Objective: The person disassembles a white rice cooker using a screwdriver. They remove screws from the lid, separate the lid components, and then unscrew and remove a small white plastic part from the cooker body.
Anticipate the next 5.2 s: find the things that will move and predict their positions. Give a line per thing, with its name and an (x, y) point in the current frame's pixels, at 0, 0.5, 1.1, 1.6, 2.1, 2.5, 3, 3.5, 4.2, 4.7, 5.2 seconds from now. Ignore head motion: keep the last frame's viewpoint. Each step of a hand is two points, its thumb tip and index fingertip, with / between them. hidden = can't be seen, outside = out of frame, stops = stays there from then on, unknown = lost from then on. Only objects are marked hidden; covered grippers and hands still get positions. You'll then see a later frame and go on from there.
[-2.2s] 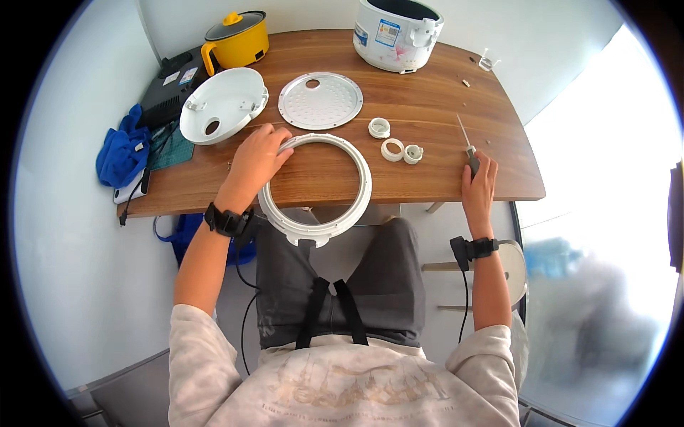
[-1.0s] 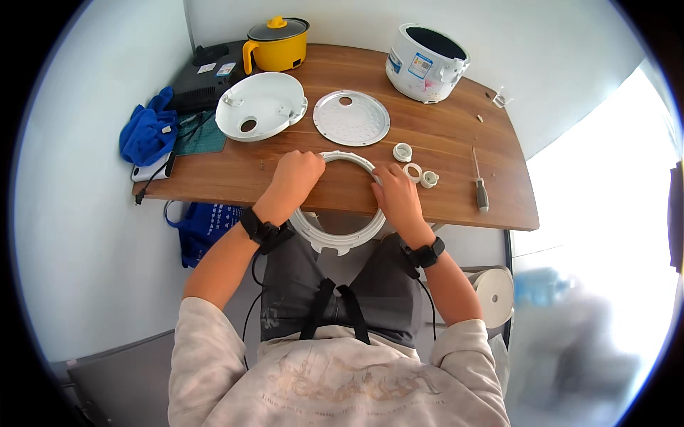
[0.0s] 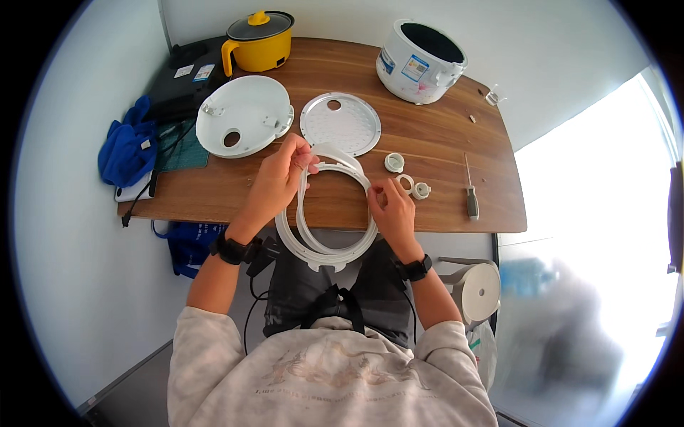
translucent silicone gasket: (336, 201) (359, 183) (409, 103) stops
dimpled metal inner lid plate: (341, 124) (341, 124) (341, 124) (344, 125) (350, 112) (337, 201) (334, 207) (331, 207) (332, 204) (332, 203) (331, 199)
left hand: (309, 154)/(307, 157) (287, 177)/(284, 167) (262, 236)/(263, 232) (259, 247)/(261, 243) (258, 244)/(259, 241) (262, 208)/(273, 197) (285, 211)/(283, 195) (291, 214)/(287, 201) (287, 209)/(284, 202) (283, 206)/(280, 201) (278, 205)/(286, 190)
right hand: (371, 191)/(376, 187) (403, 149)/(405, 149) (431, 96)/(437, 89) (377, 124)/(387, 129) (396, 115)/(392, 119) (403, 215)/(405, 212) (384, 222)/(382, 217) (383, 221)/(380, 212) stops

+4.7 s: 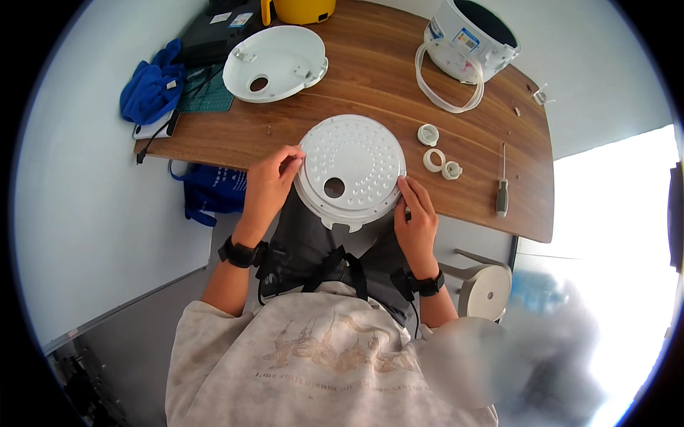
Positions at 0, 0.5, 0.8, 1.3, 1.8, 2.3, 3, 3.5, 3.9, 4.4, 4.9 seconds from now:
large white plastic lid ring: (348, 177) (348, 177) (348, 177) (348, 177) (348, 177) (342, 162) (360, 102) (361, 53) (364, 43) (365, 49) (379, 48)
dimpled metal inner lid plate: (352, 164) (352, 159) (363, 157) (343, 168) (342, 169) (339, 168) (364, 93) (360, 41) (364, 37) (366, 46) (379, 45)
left hand: (299, 160)/(298, 154) (294, 157)/(305, 143) (287, 142)/(297, 122) (297, 155)/(293, 146) (283, 158)/(280, 155) (285, 176)/(294, 178) (318, 88)/(316, 75) (341, 30)/(340, 32) (348, 31)/(326, 9) (351, 40)/(327, 21) (395, 48)/(390, 27)
right hand: (404, 198)/(401, 178) (402, 193)/(403, 182) (428, 180)/(432, 169) (394, 169)/(399, 158) (392, 170)/(397, 160) (388, 182)/(393, 169) (404, 175)/(398, 168) (398, 180)/(396, 172) (397, 183)/(395, 174) (397, 185)/(395, 176) (406, 189)/(407, 175)

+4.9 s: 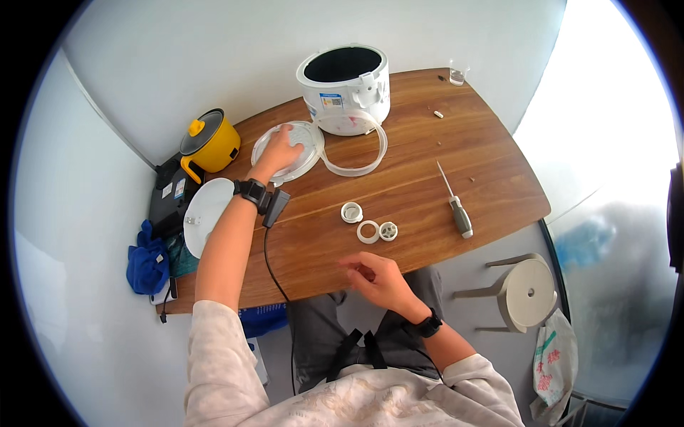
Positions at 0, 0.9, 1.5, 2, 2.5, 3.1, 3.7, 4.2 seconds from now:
translucent silicone gasket: (352, 143) (283, 136) (269, 153) stops
small white round cap: (352, 212) (347, 208) (324, 204) (303, 205) (267, 188) (256, 194) stops
small white ring: (368, 232) (353, 227) (334, 221) hidden hidden (285, 206) (272, 208) (272, 208)
small white valve insert: (388, 232) hidden hidden hidden hidden (286, 204) (272, 206) (272, 206)
left hand: (298, 144)/(286, 126) (250, 118)/(247, 120) (243, 222)/(247, 212) (228, 304)/(232, 298) (251, 315)/(254, 309) (255, 323)/(260, 318) (256, 326)/(261, 322) (263, 330)/(269, 326)
right hand: (352, 274)/(347, 262) (348, 235)/(342, 202) (323, 230)/(323, 209) (311, 216)/(307, 205) (275, 198)/(269, 186) (291, 214)/(277, 196) (277, 195)/(273, 178) (387, 83)/(369, 70)

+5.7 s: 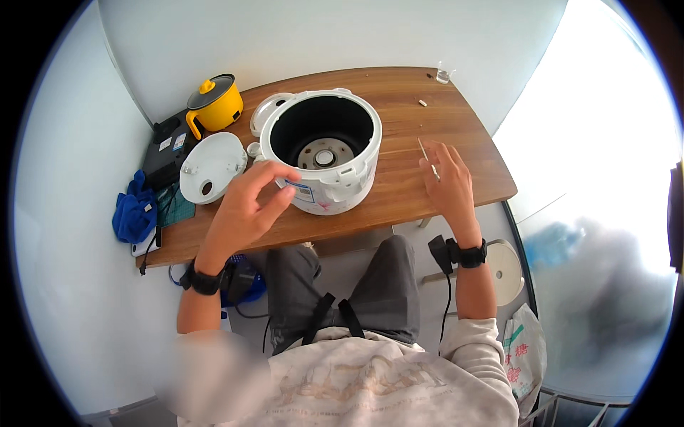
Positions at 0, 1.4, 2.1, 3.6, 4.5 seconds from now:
gray-handled screwdriver: (434, 171) (382, 236) (377, 247) (372, 247) (395, 230)
left hand: (289, 192)/(291, 182) (363, 144)/(345, 151) (368, 140)/(345, 167) (365, 136)/(337, 161) (367, 141)/(348, 152)
right hand: (417, 165)/(422, 146) (389, 234)/(377, 225) (387, 245)/(368, 239) (384, 240)/(364, 241) (394, 233)/(387, 235)

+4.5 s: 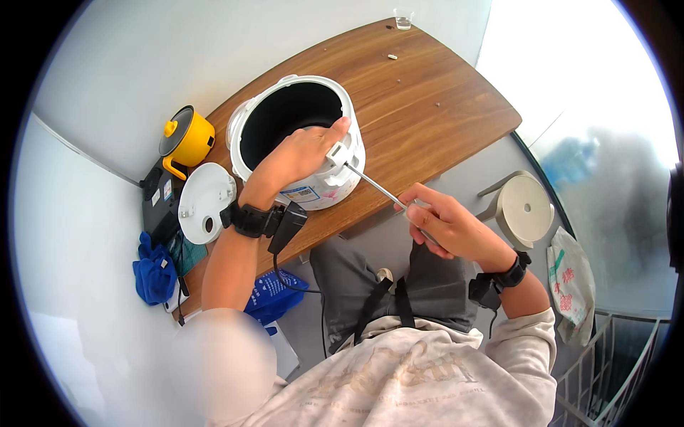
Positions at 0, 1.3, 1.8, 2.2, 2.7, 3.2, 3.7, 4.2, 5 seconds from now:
gray-handled screwdriver: (407, 209) (393, 219) (385, 226) (381, 231) (376, 232) (372, 234) (400, 207) (416, 191) (385, 230)
left hand: (345, 121)/(331, 137) (340, 118)/(325, 147) stops
right hand: (407, 211)/(401, 214) (397, 223)/(383, 222) (393, 222)/(375, 227) (390, 227)/(370, 230) (386, 227)/(364, 230) (382, 228)/(363, 231) (402, 218)/(399, 200) (424, 199)/(413, 180) (396, 222)/(376, 226)

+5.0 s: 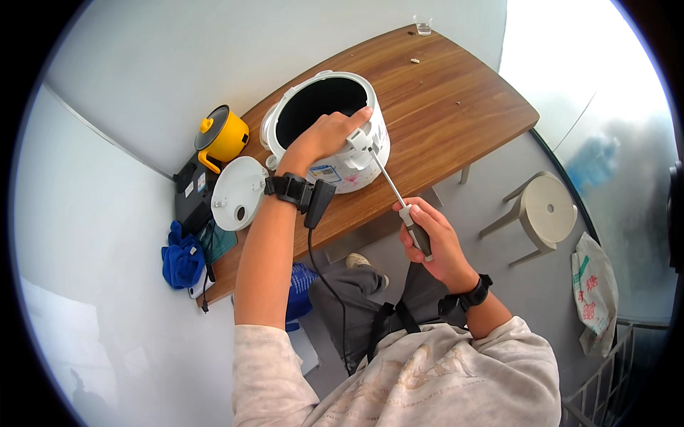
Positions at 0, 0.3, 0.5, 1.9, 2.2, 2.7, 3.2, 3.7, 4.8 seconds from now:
gray-handled screwdriver: (406, 212) (405, 211) (403, 211) (426, 150) (440, 183) (406, 213) (402, 212) (403, 214) (422, 180)
right hand: (416, 205)/(398, 209) (413, 203)/(394, 209) (412, 204)/(394, 208) (452, 160)/(429, 143) (434, 193)/(430, 174) (413, 202)/(390, 211) (408, 199)/(387, 209) (408, 202)/(387, 211) (427, 193)/(420, 170)

